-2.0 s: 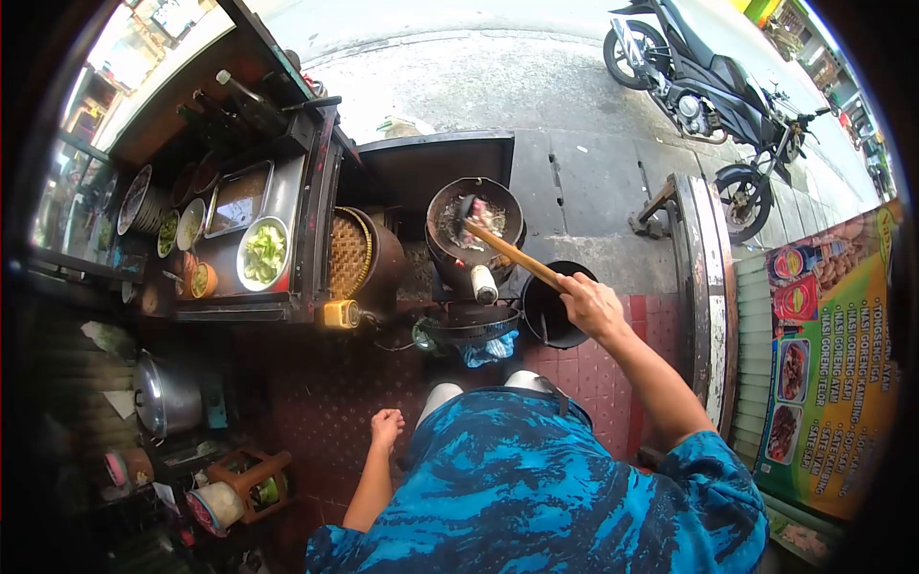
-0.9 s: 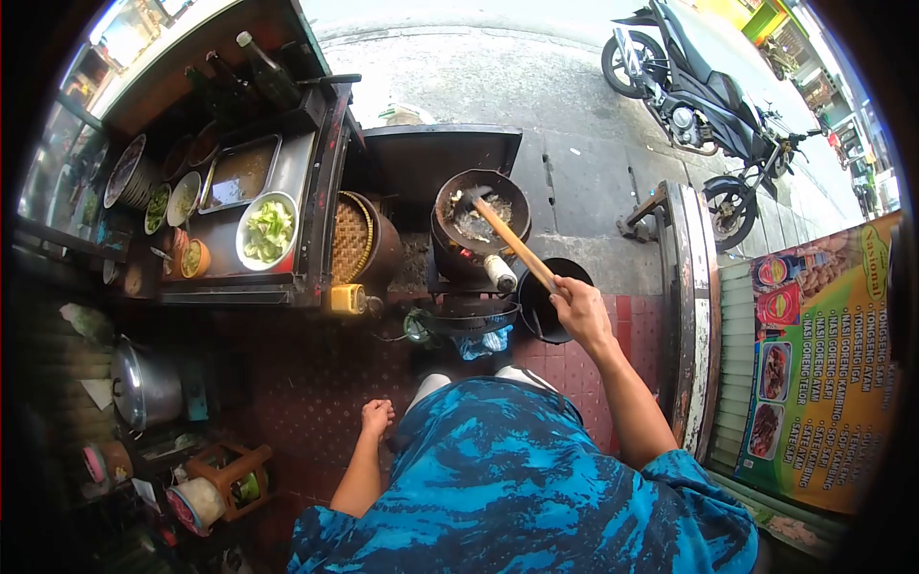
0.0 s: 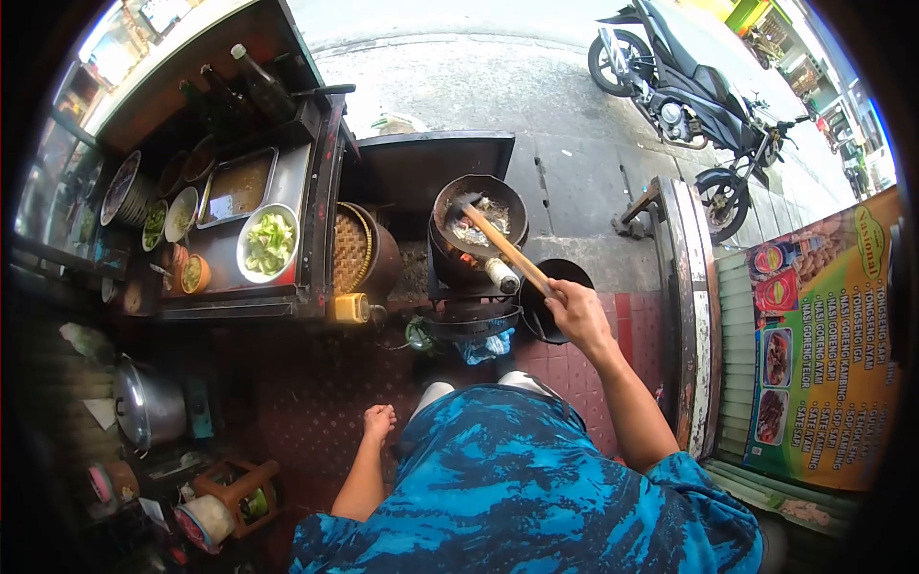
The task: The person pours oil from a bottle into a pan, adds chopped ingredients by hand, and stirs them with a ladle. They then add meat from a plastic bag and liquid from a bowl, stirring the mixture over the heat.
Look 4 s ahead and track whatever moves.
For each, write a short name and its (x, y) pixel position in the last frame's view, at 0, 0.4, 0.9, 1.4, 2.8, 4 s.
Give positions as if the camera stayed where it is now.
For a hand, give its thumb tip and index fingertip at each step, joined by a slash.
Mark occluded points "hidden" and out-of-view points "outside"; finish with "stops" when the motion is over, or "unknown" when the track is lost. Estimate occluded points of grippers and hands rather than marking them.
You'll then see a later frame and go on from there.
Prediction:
long wooden-handled ladle: (503, 244) (522, 236) (502, 236) (537, 240) (519, 229) (540, 242)
right hand: (552, 299)/(554, 281) (566, 284)/(570, 270) (554, 292)/(555, 276) (582, 298)/(584, 282) (563, 283)/(565, 268) (587, 297)/(591, 281)

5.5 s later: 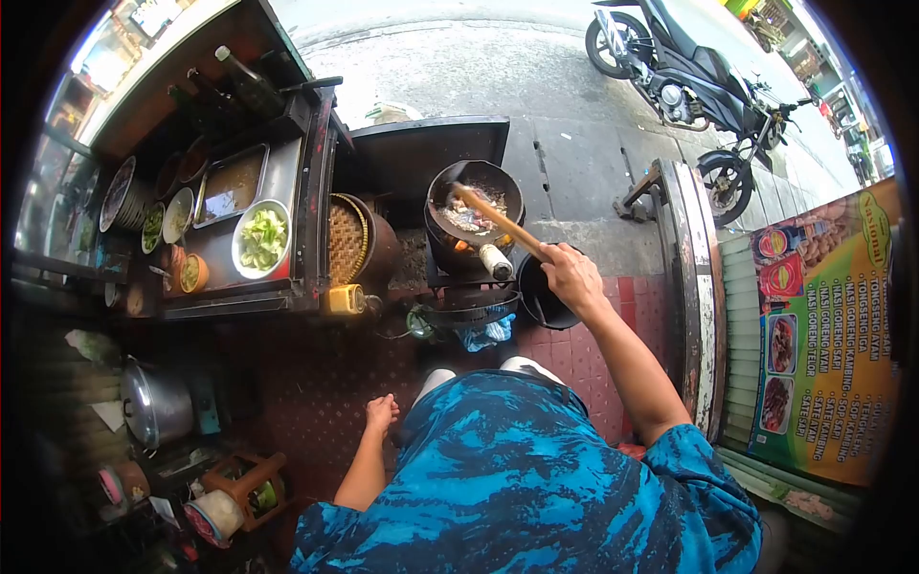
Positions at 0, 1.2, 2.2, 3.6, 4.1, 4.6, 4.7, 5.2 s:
long wooden-handled ladle: (498, 220) (503, 224) (526, 220) (507, 217) (514, 237) (514, 231) (506, 223) (503, 222)
right hand: (550, 269)/(550, 250) (551, 276)/(555, 260) (571, 274)/(576, 259) (548, 272)/(553, 256) (562, 291)/(567, 273) (560, 275)/(566, 256) (561, 272)/(565, 254) (554, 274)/(556, 259)

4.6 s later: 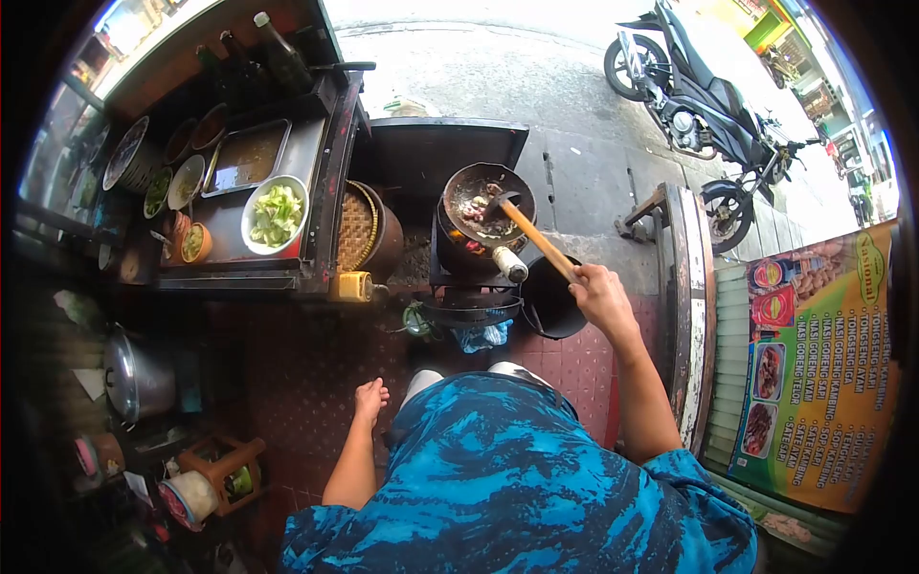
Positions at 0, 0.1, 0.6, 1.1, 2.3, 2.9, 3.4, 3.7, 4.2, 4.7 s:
long wooden-handled ladle: (533, 235) (526, 227) (523, 226) (533, 227) (548, 238) (531, 225) (528, 226) (546, 228) (533, 230) (493, 200)
left hand: (379, 380)/(385, 385) (382, 385)/(388, 392) (386, 394)/(389, 400) (389, 392)/(393, 398) (392, 401)/(395, 405) (389, 395)/(393, 400) (396, 398)/(400, 404) (404, 403)/(407, 409) (365, 358)/(366, 361) (327, 297)/(331, 300)
right hand: (574, 282)/(580, 265) (574, 280)/(579, 263) (567, 281)/(570, 267) (581, 277)/(585, 264) (596, 286)/(598, 272) (578, 274)/(582, 261) (576, 280)/(579, 265) (593, 284)/(593, 270) (585, 289)/(589, 273) (517, 299)/(530, 278)

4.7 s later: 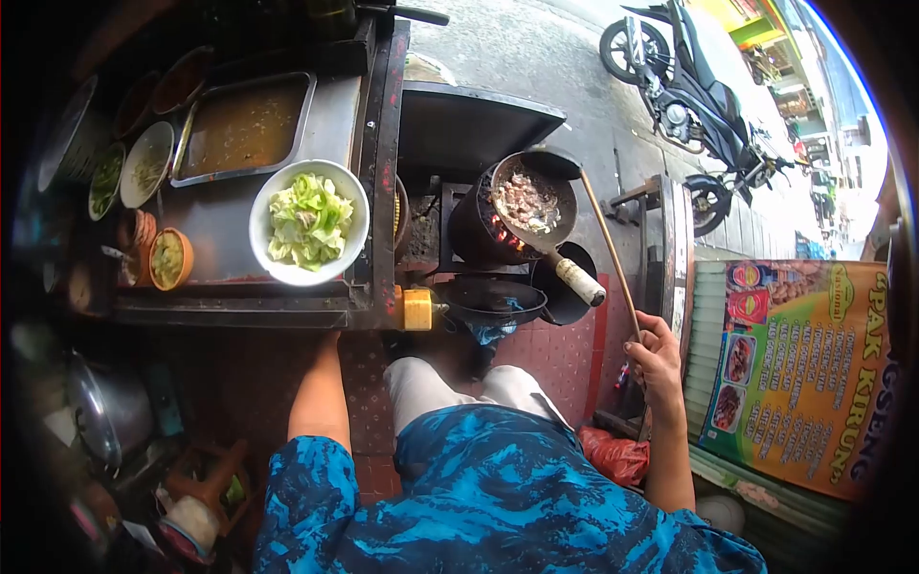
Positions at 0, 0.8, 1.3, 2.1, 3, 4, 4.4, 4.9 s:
long wooden-handled ladle: (600, 230) (424, 235) (394, 210) (416, 226) (593, 242) (595, 237) (605, 274) (609, 238)
round woven bamboo lid: (396, 212) (306, 376) (357, 416) (347, 396) (384, 235) (392, 223) stops
left hand: (331, 295)/(336, 297) (309, 409)/(324, 414) (353, 468)/(367, 470) (341, 436)/(353, 438) (321, 308)/(331, 312) (389, 389)/(397, 392) (409, 395)/(415, 398) (415, 406)/(421, 408)
right hand: (629, 342)/(633, 317) (478, 272)/(475, 258) (408, 232)/(406, 234) (449, 253)/(455, 245) (660, 307)/(651, 300) (635, 301)/(636, 283) (634, 342)/(636, 322) (618, 302)/(617, 287)

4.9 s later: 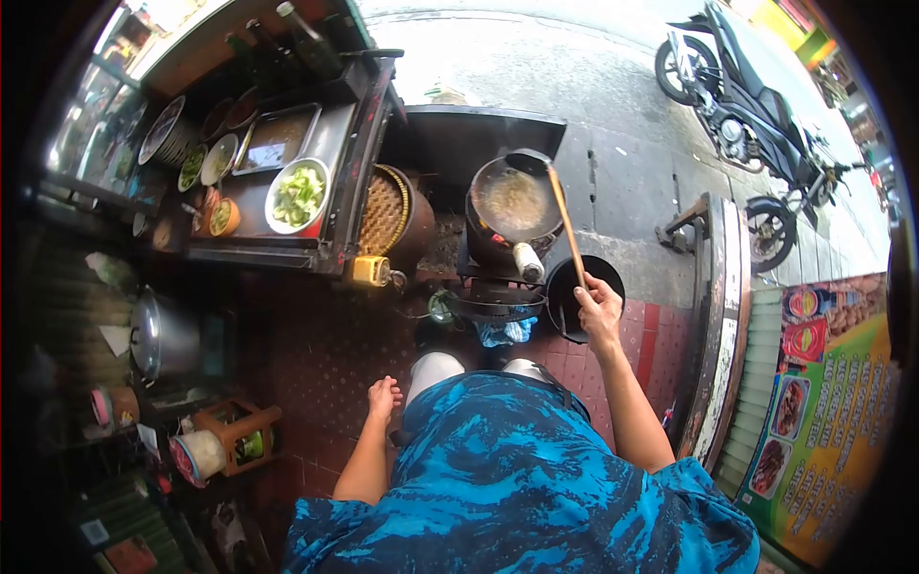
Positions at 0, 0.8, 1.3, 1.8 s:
long wooden-handled ladle: (564, 220) (524, 215) (539, 234) (421, 231)
left hand: (387, 375)/(396, 381) (356, 351)/(364, 357) (302, 302)/(305, 299) (285, 223)/(292, 215)
right hand: (576, 288)/(582, 275) (570, 302)/(573, 279) (567, 330)/(574, 311) (455, 288)/(452, 286)

